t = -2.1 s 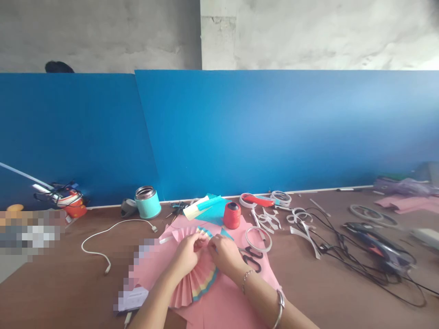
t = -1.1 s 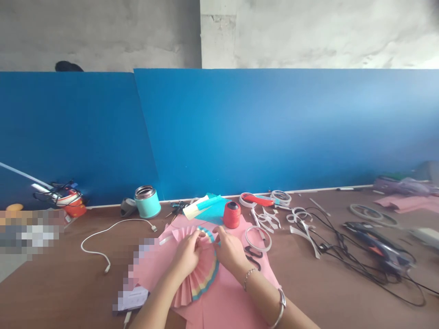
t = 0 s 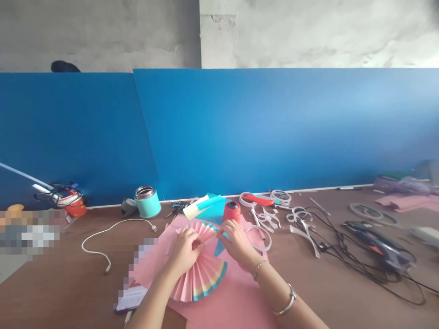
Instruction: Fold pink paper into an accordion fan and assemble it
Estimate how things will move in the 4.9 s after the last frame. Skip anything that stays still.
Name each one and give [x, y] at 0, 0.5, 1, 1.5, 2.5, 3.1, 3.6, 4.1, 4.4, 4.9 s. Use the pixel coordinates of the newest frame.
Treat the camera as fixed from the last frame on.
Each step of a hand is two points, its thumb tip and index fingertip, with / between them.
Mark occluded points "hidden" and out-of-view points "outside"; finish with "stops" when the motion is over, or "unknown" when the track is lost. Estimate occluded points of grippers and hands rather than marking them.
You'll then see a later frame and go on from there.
right hand: [221, 232]/[219, 236] [214, 239]/[211, 234] [214, 243]/[213, 247] [215, 236]/[212, 241] [214, 239]/[212, 244] [213, 240]/[210, 245] [215, 238]/[212, 244] [214, 240]/[213, 245] [216, 239]/[212, 243] [242, 219]/[241, 226]

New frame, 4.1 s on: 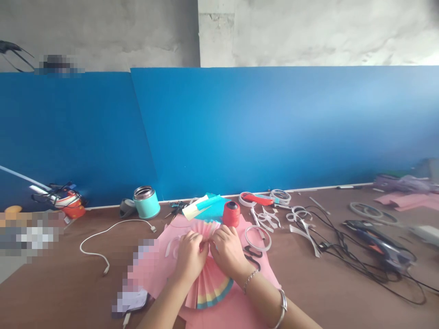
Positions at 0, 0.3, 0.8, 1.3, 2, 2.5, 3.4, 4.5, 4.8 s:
pink pleated paper fan with blue and yellow edge: [209, 262] [209, 262] [201, 257] [202, 257] [202, 257] [205, 257] [205, 256] [201, 246] [201, 243]
left hand: [204, 241]/[206, 248] [205, 240]/[208, 245] [195, 237]/[200, 238] [195, 238]/[200, 240] [197, 240]/[201, 242] [201, 245]/[206, 247] [202, 244]/[205, 248] [197, 232]/[195, 244] [198, 231]/[198, 239]
right hand: [213, 240]/[212, 246] [215, 239]/[212, 243] [241, 219]/[241, 226] [225, 241]/[222, 245] [226, 250]/[222, 254] [224, 237]/[223, 242] [222, 235]/[220, 239] [226, 232]/[225, 238] [226, 231]/[226, 237]

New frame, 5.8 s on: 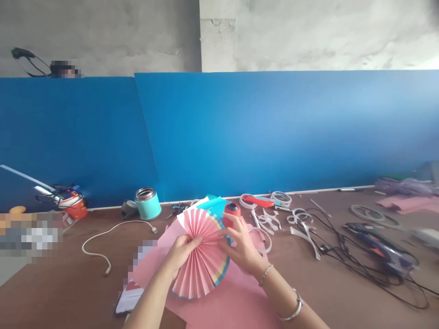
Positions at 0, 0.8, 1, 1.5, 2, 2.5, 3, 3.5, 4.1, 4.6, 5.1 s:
pink pleated paper fan with blue and yellow edge: [202, 249] [206, 250] [202, 249] [208, 238] [210, 239] [212, 236] [218, 239] [219, 241] [217, 237] [218, 232] [219, 229]
left hand: [204, 236]/[204, 242] [205, 237]/[205, 246] [202, 235]/[206, 243] [204, 247]/[207, 237] [207, 237]/[205, 229] [197, 227]/[193, 224] [220, 213]/[220, 214] [218, 211]/[218, 218] [205, 202]/[204, 213] [212, 212]/[204, 199] [200, 213]/[203, 191]
right hand: [224, 240]/[219, 237] [227, 239]/[221, 234] [233, 235]/[222, 224] [232, 227]/[229, 230] [230, 225]/[234, 238] [234, 222]/[232, 229] [223, 219]/[228, 228] [227, 217]/[236, 227] [230, 209]/[234, 220] [231, 207]/[235, 217] [233, 206]/[236, 216]

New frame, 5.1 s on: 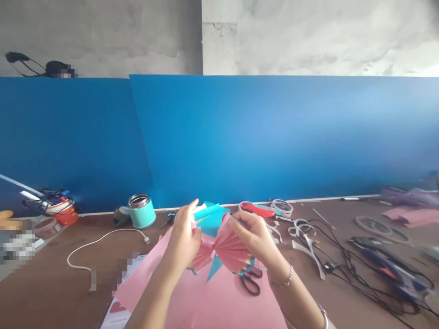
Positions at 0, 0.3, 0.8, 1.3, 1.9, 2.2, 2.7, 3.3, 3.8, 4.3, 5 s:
pink pleated paper fan with blue and yellow edge: [215, 245] [218, 241] [225, 233] [218, 227] [219, 232] [219, 231] [220, 231] [215, 238] [221, 236] [217, 238] [220, 243]
left hand: [195, 225]/[198, 201] [206, 225]/[211, 214] [219, 237]/[224, 238] [209, 232]/[215, 235] [211, 233]/[215, 237] [214, 231]/[217, 234] [214, 232]/[219, 233] [205, 232]/[217, 217] [220, 243]/[221, 234] [205, 236]/[214, 239] [201, 229]/[205, 224]
right hand: [230, 220]/[234, 231] [235, 213]/[239, 226] [247, 206]/[247, 217] [234, 232]/[222, 218] [229, 232]/[226, 238] [228, 232]/[223, 236] [226, 231]/[224, 237] [227, 230]/[224, 236] [226, 231]/[223, 237] [229, 230]/[227, 236] [235, 226]/[232, 231]

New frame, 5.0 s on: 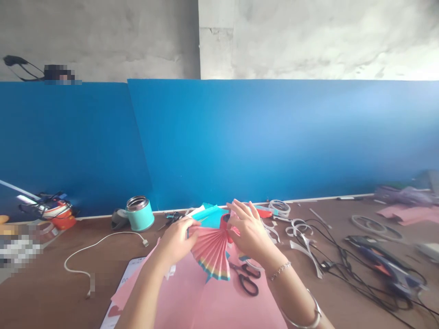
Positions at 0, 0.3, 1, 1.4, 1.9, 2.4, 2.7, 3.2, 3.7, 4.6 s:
pink pleated paper fan with blue and yellow edge: [218, 244] [220, 243] [211, 232] [210, 236] [211, 239] [219, 239] [217, 242] [219, 243] [212, 260] [212, 240]
left hand: [199, 231]/[204, 226] [198, 228]/[203, 227] [194, 210]/[196, 212] [190, 208]/[190, 212] [190, 211]/[188, 215] [213, 224]/[212, 219] [213, 224]/[212, 226] [215, 227]/[215, 229] [213, 225]/[209, 238] [182, 209]/[176, 203]
right hand: [233, 227]/[230, 232] [234, 225]/[231, 231] [231, 227]/[226, 231] [225, 226]/[224, 212] [236, 214]/[239, 223] [234, 210]/[237, 220] [226, 215]/[228, 224] [223, 221]/[221, 218] [222, 231]/[220, 232] [234, 218]/[232, 219]

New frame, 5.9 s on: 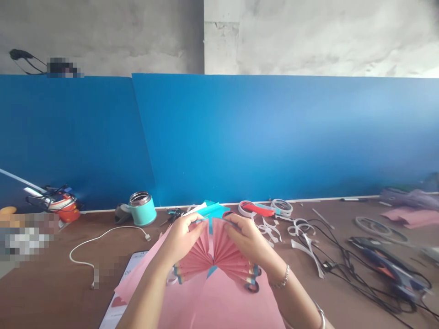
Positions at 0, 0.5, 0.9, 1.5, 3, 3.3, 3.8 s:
pink pleated paper fan with blue and yellow edge: [213, 254] [213, 253] [213, 252] [214, 252] [218, 237] [222, 214] [220, 225]
left hand: [207, 219]/[208, 226] [209, 218]/[210, 223] [209, 218]/[210, 224] [209, 218]/[211, 222] [197, 211]/[184, 196] [200, 211]/[196, 213] [217, 221]/[220, 220]
right hand: [228, 226]/[218, 227] [228, 228]/[216, 226] [228, 227]/[218, 227] [228, 227]/[216, 222] [233, 215]/[228, 219] [244, 205]/[240, 208] [237, 211]/[230, 213]

